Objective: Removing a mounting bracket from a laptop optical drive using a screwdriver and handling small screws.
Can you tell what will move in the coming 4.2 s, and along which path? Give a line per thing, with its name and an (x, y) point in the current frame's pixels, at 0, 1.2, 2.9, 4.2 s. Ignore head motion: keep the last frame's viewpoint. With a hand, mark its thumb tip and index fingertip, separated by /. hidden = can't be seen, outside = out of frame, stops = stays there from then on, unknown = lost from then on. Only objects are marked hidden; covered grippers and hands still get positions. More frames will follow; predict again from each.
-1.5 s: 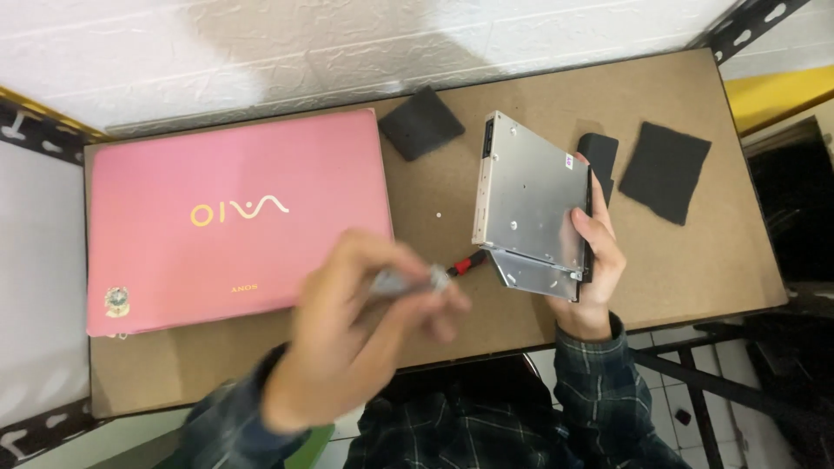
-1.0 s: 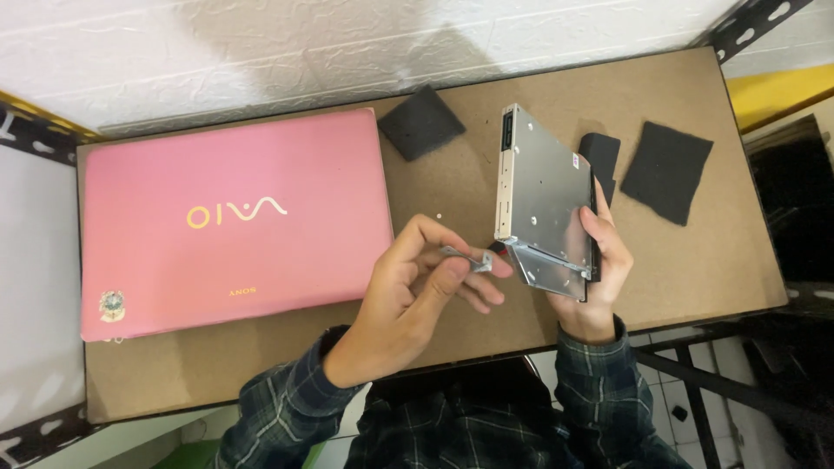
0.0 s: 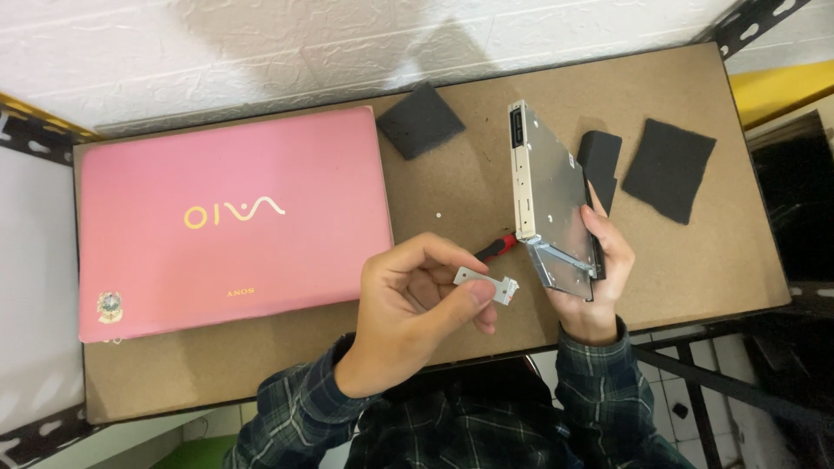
silver laptop optical drive: (554, 202) (514, 237) (521, 267) (524, 264)
small metal mounting bracket: (486, 284) (518, 278) (531, 323) (521, 316)
left hand: (489, 288)/(481, 277) (485, 267)/(496, 252) (505, 312)/(521, 310) (488, 302)/(509, 295)
right hand: (587, 209)/(568, 176) (518, 287)/(546, 224) (558, 252)/(530, 244) (522, 227)/(461, 210)

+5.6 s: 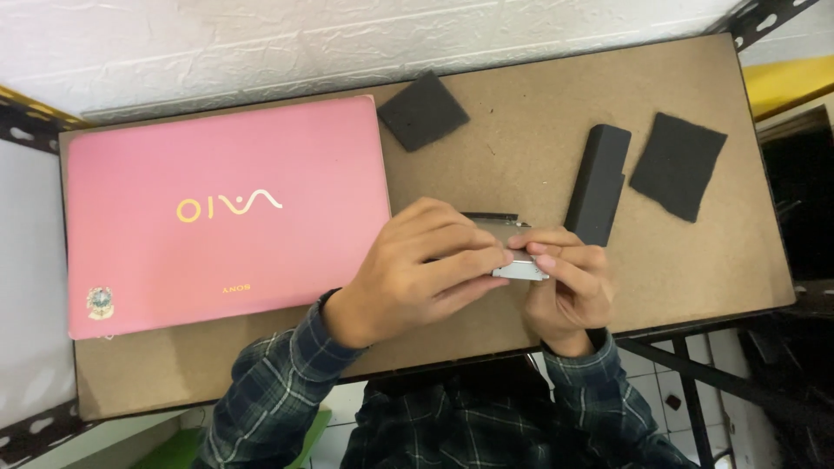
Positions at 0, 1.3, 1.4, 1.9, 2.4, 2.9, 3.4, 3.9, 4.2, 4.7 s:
silver laptop optical drive: (496, 236) (500, 244) (499, 246) (511, 235) (523, 224) (593, 185) (605, 183) (600, 187) (600, 198) (600, 297)
small metal mounting bracket: (520, 270) (523, 265) (523, 266) (535, 232) (550, 204) (667, 185) (684, 191) (674, 194) (675, 207) (673, 318)
left hand: (509, 272)/(501, 258) (511, 275)/(507, 262) (510, 275)/(505, 260) (511, 232)/(518, 224) (510, 216)/(531, 208) (490, 189)/(504, 183) (494, 229)/(495, 232) (488, 217)/(499, 219) (482, 303)/(491, 310) (483, 292)/(475, 296)
right hand: (534, 254)/(539, 259) (532, 259)/(539, 270) (533, 258)/(540, 269) (551, 229)/(553, 231) (552, 218)/(569, 203) (655, 198)/(689, 191) (669, 202)/(704, 200) (662, 202)/(697, 201) (662, 213)/(695, 214) (659, 312)/(696, 322)

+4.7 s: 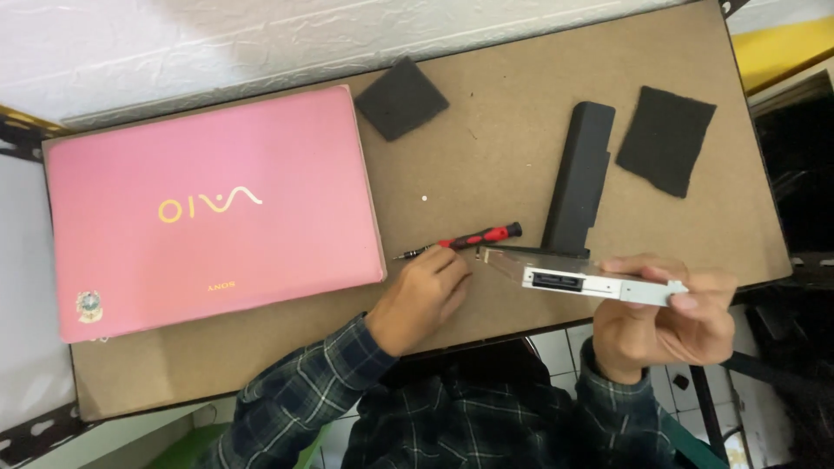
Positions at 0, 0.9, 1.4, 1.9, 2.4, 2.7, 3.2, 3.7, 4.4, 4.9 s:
silver laptop optical drive: (577, 275) (512, 257) (548, 259) (527, 242) (515, 246) (505, 251) (495, 250) (499, 246) (509, 250) (509, 249)
small metal mounting bracket: (650, 292) (559, 270) (625, 267) (595, 242) (557, 250) (543, 258) (531, 258) stops
left hand: (467, 276)/(459, 281) (434, 240)/(437, 236) (445, 280)/(450, 269) (426, 278)/(434, 281) (464, 292)/(465, 277) (483, 297)/(479, 263) (497, 275)/(502, 273) (509, 241)/(531, 235) (518, 237)/(529, 240) (519, 235)/(516, 248)
right hand: (637, 287)/(673, 294) (557, 270)/(583, 283) (615, 272)/(645, 277) (582, 252)/(609, 247) (552, 253)/(577, 257) (535, 257)/(556, 263) (537, 258)/(544, 261) (534, 250)/(548, 257) stops

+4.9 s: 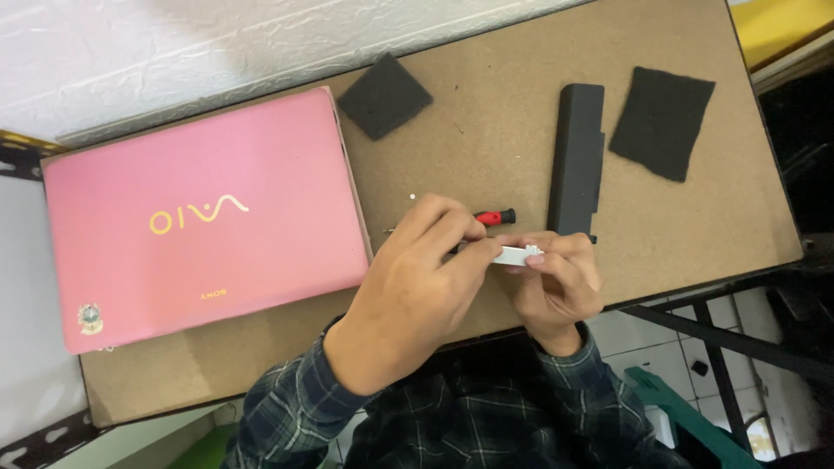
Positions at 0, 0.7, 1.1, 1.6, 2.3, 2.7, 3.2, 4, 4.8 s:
left hand: (488, 237)/(486, 251) (486, 245)/(496, 244) (479, 236)/(479, 236) (493, 269)/(492, 265) (492, 285)/(495, 289) (489, 285)/(494, 289) (476, 286)/(489, 278) (493, 246)/(502, 248) (494, 253)/(496, 254)
right hand: (517, 247)/(525, 256) (522, 244)/(527, 255) (515, 249)/(525, 255) (519, 251)/(527, 254) (536, 274)/(543, 229) (528, 267)/(514, 234) (520, 263)/(512, 235) stops

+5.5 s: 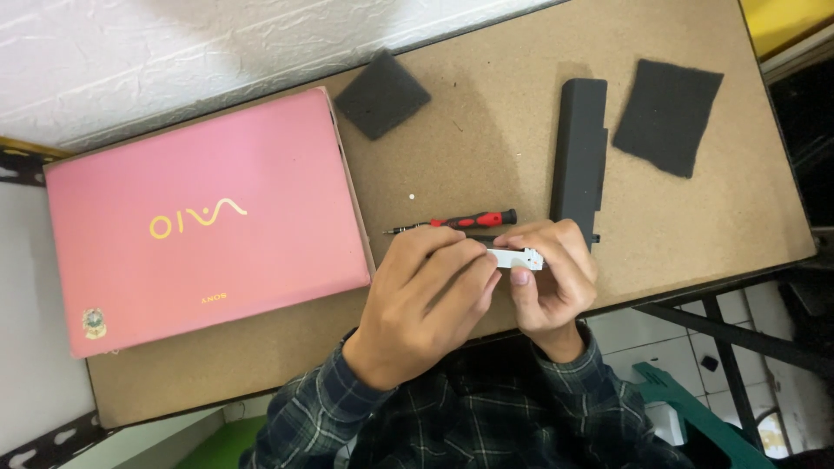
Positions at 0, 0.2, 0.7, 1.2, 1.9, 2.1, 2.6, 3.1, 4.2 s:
silver laptop optical drive: (486, 248) (490, 249) (503, 255) (497, 259) (480, 257) (502, 258) (502, 260) (475, 261) (468, 261)
left hand: (497, 264)/(490, 262) (498, 258)/(488, 264) (494, 253)/(483, 262) (493, 251)/(485, 258) (495, 257)/(495, 263) (499, 251)/(480, 257) (489, 254)/(465, 265) (500, 260)/(494, 266) (496, 269)/(492, 266)

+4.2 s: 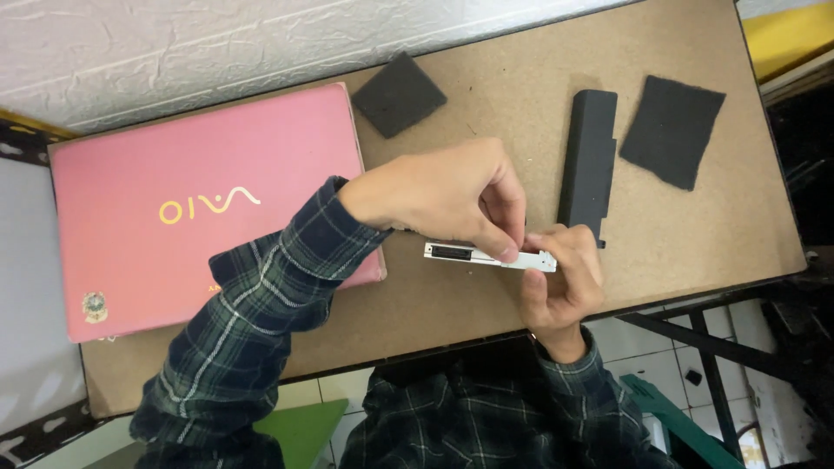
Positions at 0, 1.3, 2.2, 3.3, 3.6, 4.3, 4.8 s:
red and black screwdriver: hidden hidden hidden (454, 202) (452, 84) (440, 229) (442, 229)
left hand: (518, 262)/(514, 259) (519, 261)/(516, 257) (517, 238)/(526, 242) (424, 208)/(426, 195) (412, 146)/(431, 119) (483, 257)/(489, 240) (485, 258)/(490, 241)
right hand: (531, 268)/(531, 240) (529, 254)/(515, 257) (534, 256)/(519, 258) (535, 268)/(576, 249) (537, 263)/(569, 252) (534, 248)/(517, 252) (532, 256)/(516, 252)

